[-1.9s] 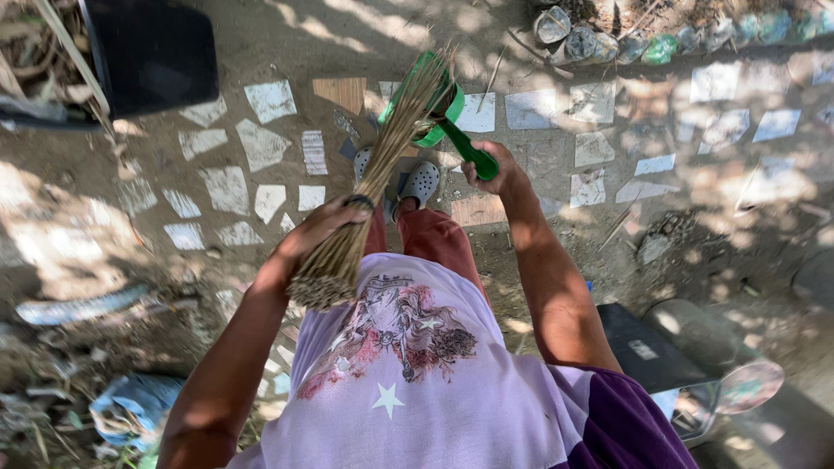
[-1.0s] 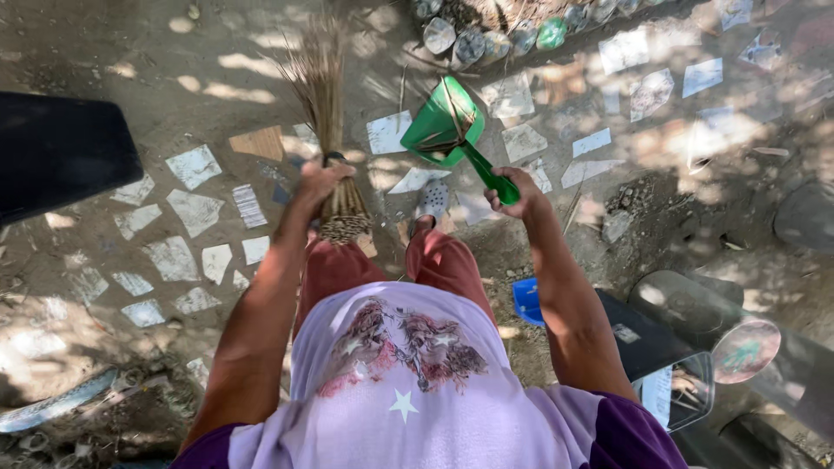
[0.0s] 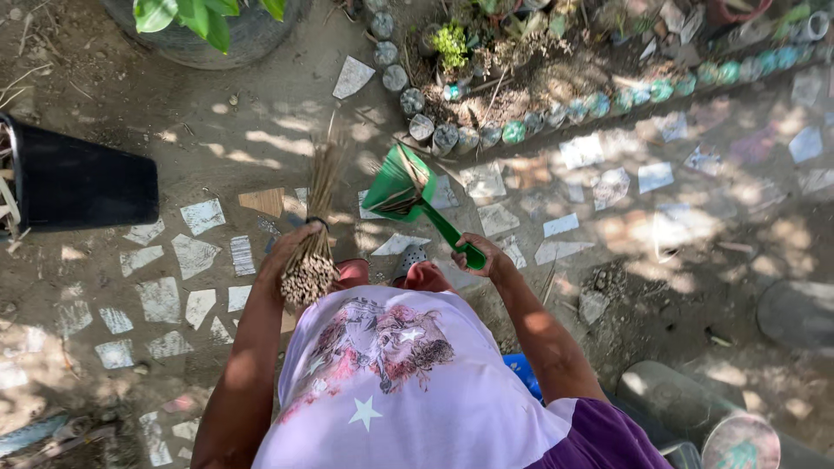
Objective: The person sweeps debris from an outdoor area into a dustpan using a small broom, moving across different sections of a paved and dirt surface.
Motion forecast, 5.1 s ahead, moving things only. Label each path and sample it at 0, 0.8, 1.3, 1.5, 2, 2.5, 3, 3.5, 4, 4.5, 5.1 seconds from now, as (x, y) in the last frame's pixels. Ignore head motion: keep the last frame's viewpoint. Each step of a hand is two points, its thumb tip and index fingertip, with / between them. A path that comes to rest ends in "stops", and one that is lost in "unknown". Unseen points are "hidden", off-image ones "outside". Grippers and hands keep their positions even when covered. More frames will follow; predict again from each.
stick broom: (317, 215) (183, 288) outside outside outside outside outside (154, 330) (278, 204) (255, 1) outside
green long-handled dustpan: (414, 195) (189, 131) outside outside outside outside outside (227, 166) (377, 116) outside outside
left hand: (315, 227)/(326, 239) (190, 307)/(205, 299) outside outside outside outside (38, 435)/(4, 413) (133, 351)/(162, 332) (264, 219)/(284, 213) (219, 30)/(255, 29) outside
right hand: (456, 241)/(457, 246) (357, 183)/(345, 180) (167, 141)/(157, 141) (69, 162)/(60, 131) (57, 220)/(11, 187) (36, 217)/outside (131, 219)/(55, 161) (328, 226)/(328, 215) (419, 203)/(422, 190) (443, 18)/(450, 1) outside

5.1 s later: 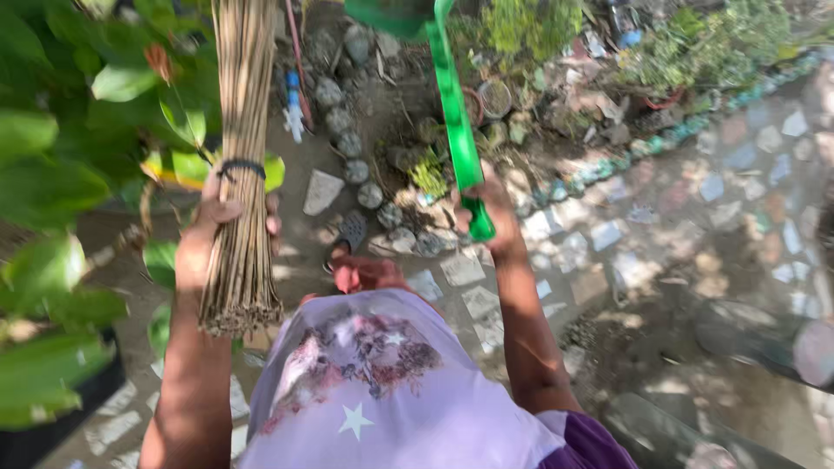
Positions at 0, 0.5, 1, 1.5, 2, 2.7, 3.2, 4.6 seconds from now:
stick broom: (242, 163) outside outside outside outside outside outside outside
green long-handled dustpan: (446, 85) (420, 23) outside outside outside outside outside outside
left hand: (239, 199)/(242, 157) outside/(220, 6) outside outside outside outside outside outside
right hand: (466, 188)/(459, 166) (440, 115)/(437, 93) (411, 41)/(407, 39) outside outside outside outside outside

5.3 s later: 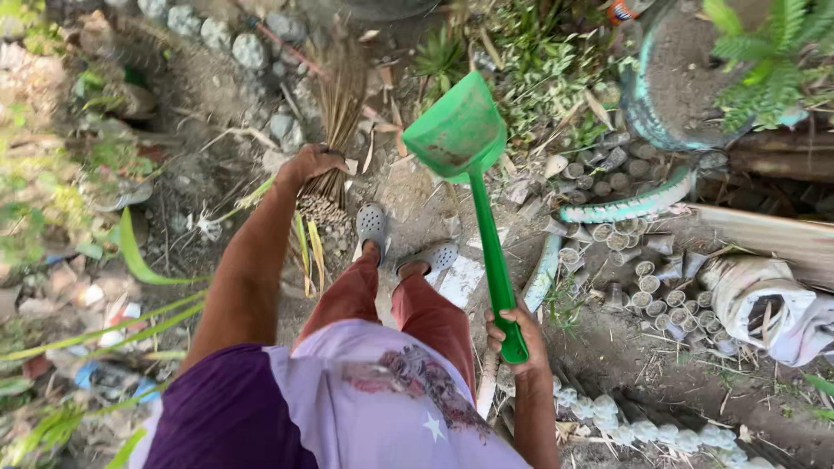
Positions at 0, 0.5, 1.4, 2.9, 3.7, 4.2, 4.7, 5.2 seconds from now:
stick broom: (335, 137) (295, 115) (303, 150) (365, 250) (335, 322) (332, 292) (291, 341) (313, 381)
green long-handled dustpan: (472, 167) (440, 156) (413, 201) (446, 291) (438, 295) (428, 297) (417, 304) (414, 314)
left hand: (347, 168)/(338, 159) (307, 158)/(306, 146) (302, 203)/(301, 179) (353, 292)/(352, 258) (315, 371)/(312, 324) (340, 327)/(331, 294) (293, 375)/(289, 341) (299, 430)/(294, 382)
right hand: (503, 312)/(499, 286) (487, 293)/(481, 276) (444, 338)/(444, 310) (449, 366)/(445, 363) (433, 362)/(433, 362) (424, 360)/(425, 358) (435, 368)/(432, 369) (434, 353)/(431, 353)

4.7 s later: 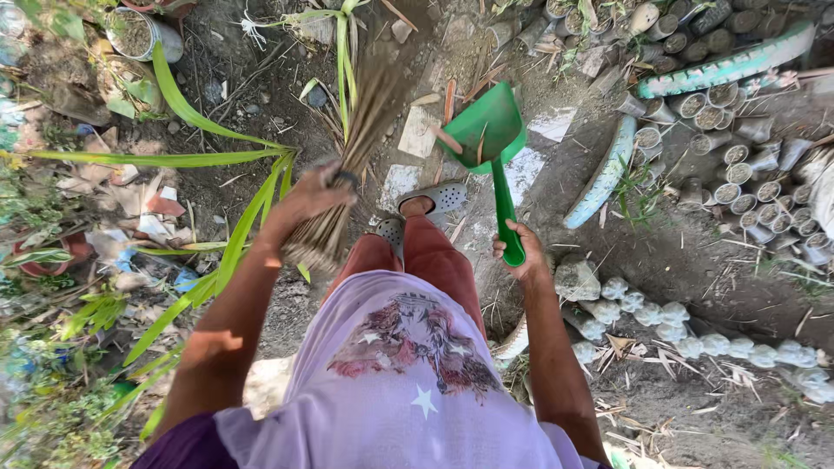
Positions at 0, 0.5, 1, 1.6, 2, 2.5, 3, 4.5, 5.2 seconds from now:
stick broom: (352, 163) (376, 216) (384, 227) (348, 242) (410, 301) (408, 259) (427, 286) (423, 218) (444, 182)
green long-handled dustpan: (491, 147) (484, 163) (486, 170) (468, 176) (478, 194) (501, 236) (510, 233) (510, 228) (500, 243)
left hand: (356, 199)/(348, 169) (363, 264)/(352, 222) (379, 263)/(366, 231) (361, 280)/(350, 256) (393, 359)/(386, 317) (421, 302)/(405, 277) (424, 337)/(414, 304) (383, 262)/(387, 216) (414, 217)/(416, 169)
right hand: (510, 221)/(504, 227) (507, 209)/(501, 213) (517, 189)/(508, 197) (485, 209)/(485, 212) (509, 234)/(505, 237) (547, 271)/(534, 272) (552, 267)/(538, 270) (509, 276)/(493, 271) (496, 287)/(477, 280)

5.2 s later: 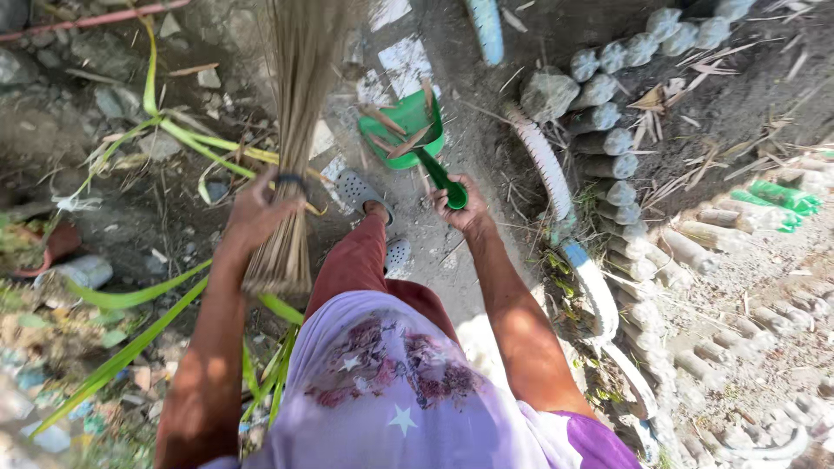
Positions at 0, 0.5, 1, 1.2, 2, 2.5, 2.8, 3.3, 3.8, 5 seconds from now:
stick broom: (296, 150) (272, 122) (313, 140) (311, 144) (372, 271) (405, 276) (433, 317) (429, 245) (445, 237) (400, 229)
green long-handled dustpan: (414, 141) (409, 139) (412, 137) (416, 139) (444, 193) (490, 245) (490, 253) (496, 269) (474, 315) (500, 354)
left hand: (303, 201)/(270, 165) (297, 152)/(260, 124) (321, 179)/(300, 155) (320, 183)/(291, 155) (366, 325)/(343, 283) (412, 311)/(394, 286) (429, 347)/(414, 311) (392, 285)/(390, 251) (421, 261)/(416, 231) (401, 252)/(386, 239)
right hand: (451, 177)/(433, 187) (451, 174)/(436, 183) (452, 179)/(437, 192) (455, 182)/(440, 193) (476, 233)/(463, 239) (517, 296)/(511, 299) (520, 288)/(510, 294) (489, 356)/(484, 350) (446, 380)/(436, 377) (486, 417)/(476, 414)

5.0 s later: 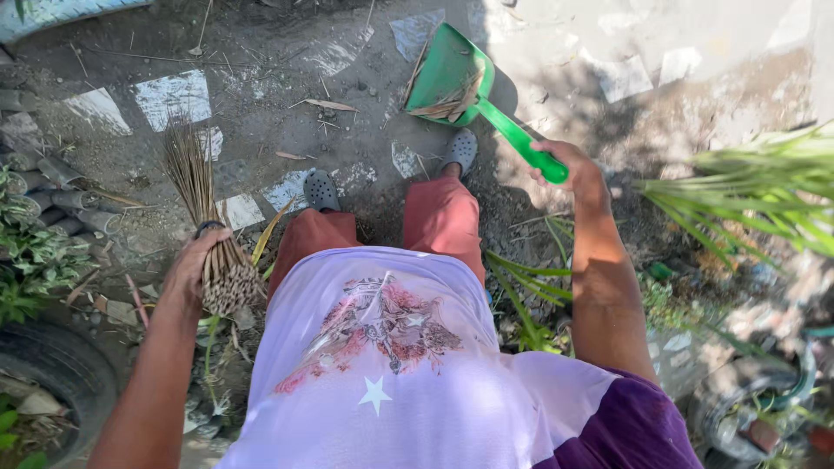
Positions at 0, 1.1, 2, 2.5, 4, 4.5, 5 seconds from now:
stick broom: (208, 221) (446, 163) (462, 188) (265, 311) outside outside outside
green long-handled dustpan: (469, 98) (527, 62) (465, 84) (168, 189) outside outside outside
left hand: (230, 229)/(229, 231) (467, 159)/(458, 157) (475, 198)/(472, 193) (309, 325)/(268, 308) outside outside outside
right hand: (534, 145)/(529, 154) (597, 64)/(596, 75) (554, 93)/(557, 101) (296, 133)/(303, 134) outside outside outside

